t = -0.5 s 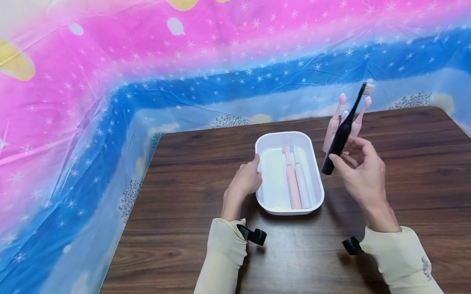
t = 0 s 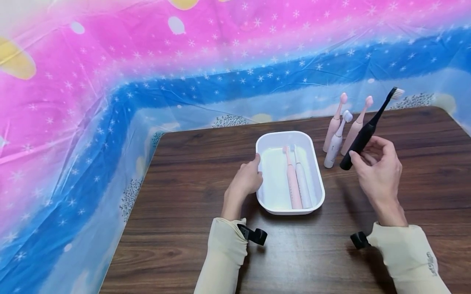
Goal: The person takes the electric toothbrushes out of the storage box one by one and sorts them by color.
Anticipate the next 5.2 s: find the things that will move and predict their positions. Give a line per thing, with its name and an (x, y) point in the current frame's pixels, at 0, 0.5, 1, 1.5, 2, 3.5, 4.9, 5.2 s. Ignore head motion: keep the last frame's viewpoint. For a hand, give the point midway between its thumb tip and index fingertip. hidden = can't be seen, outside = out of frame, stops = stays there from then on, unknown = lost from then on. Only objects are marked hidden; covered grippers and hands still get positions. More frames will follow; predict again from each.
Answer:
black electric toothbrush: (365, 136) (366, 139) (362, 142) stops
right hand: (349, 145) (351, 147) (349, 150) (348, 151) (348, 151) (354, 154) (318, 158) (302, 159)

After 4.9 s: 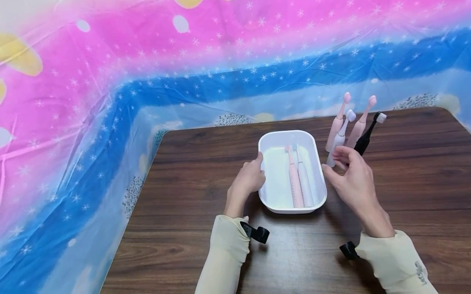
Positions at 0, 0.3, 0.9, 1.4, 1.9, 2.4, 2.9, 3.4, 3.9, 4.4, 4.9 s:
pink electric toothbrush: (294, 176) (294, 176) (294, 176) (293, 176) (285, 176) (280, 177) (278, 177) (279, 177) (281, 173) (282, 168) (285, 164)
right hand: (321, 157) (304, 158) (289, 165) (286, 174) (281, 176) (277, 179) (275, 180) (276, 177) (277, 172) (278, 165) (280, 164)

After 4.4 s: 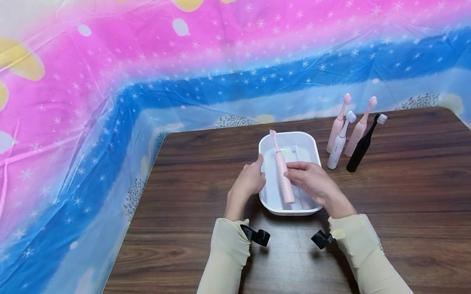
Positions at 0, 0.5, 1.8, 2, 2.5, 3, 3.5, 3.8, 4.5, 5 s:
pink electric toothbrush: (283, 169) (285, 165) (314, 154) (320, 154) (334, 153) (345, 155) (345, 158) (344, 162) (340, 165) (340, 168)
right hand: (279, 167) (281, 165) (307, 158) (312, 158) (325, 158) (335, 159) (335, 161) (333, 164) (332, 167) (332, 170)

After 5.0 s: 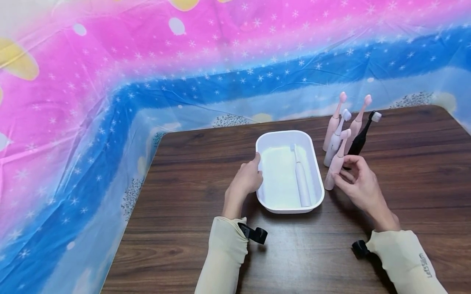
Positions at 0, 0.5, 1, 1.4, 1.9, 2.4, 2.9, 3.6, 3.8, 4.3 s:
right hand: (328, 168) (328, 170) (329, 170) (330, 170) (337, 170) (345, 169) (336, 174) (300, 175) (295, 174) (288, 171)

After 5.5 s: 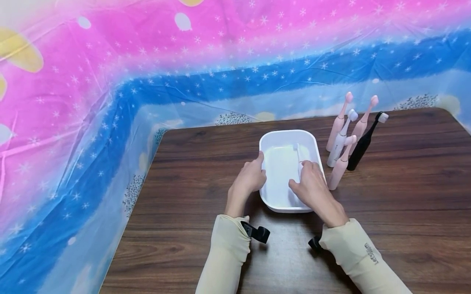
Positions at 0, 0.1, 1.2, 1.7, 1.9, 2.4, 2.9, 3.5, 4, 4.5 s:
white electric toothbrush: (300, 171) (300, 171) (290, 175) (289, 175) (288, 174) (287, 168) (290, 161) (293, 153) (301, 153) (312, 155)
right hand: (290, 171) (290, 171) (286, 178) (286, 180) (285, 178) (283, 171) (284, 164) (288, 158) (296, 160) (305, 164)

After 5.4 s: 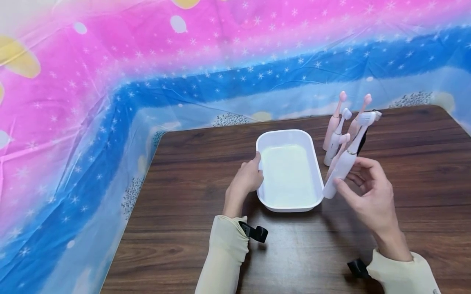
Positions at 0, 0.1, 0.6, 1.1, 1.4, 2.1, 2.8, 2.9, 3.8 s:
white electric toothbrush: (346, 162) (353, 160) (366, 157) (363, 158) stops
right hand: (333, 170) (340, 167) (351, 161) stops

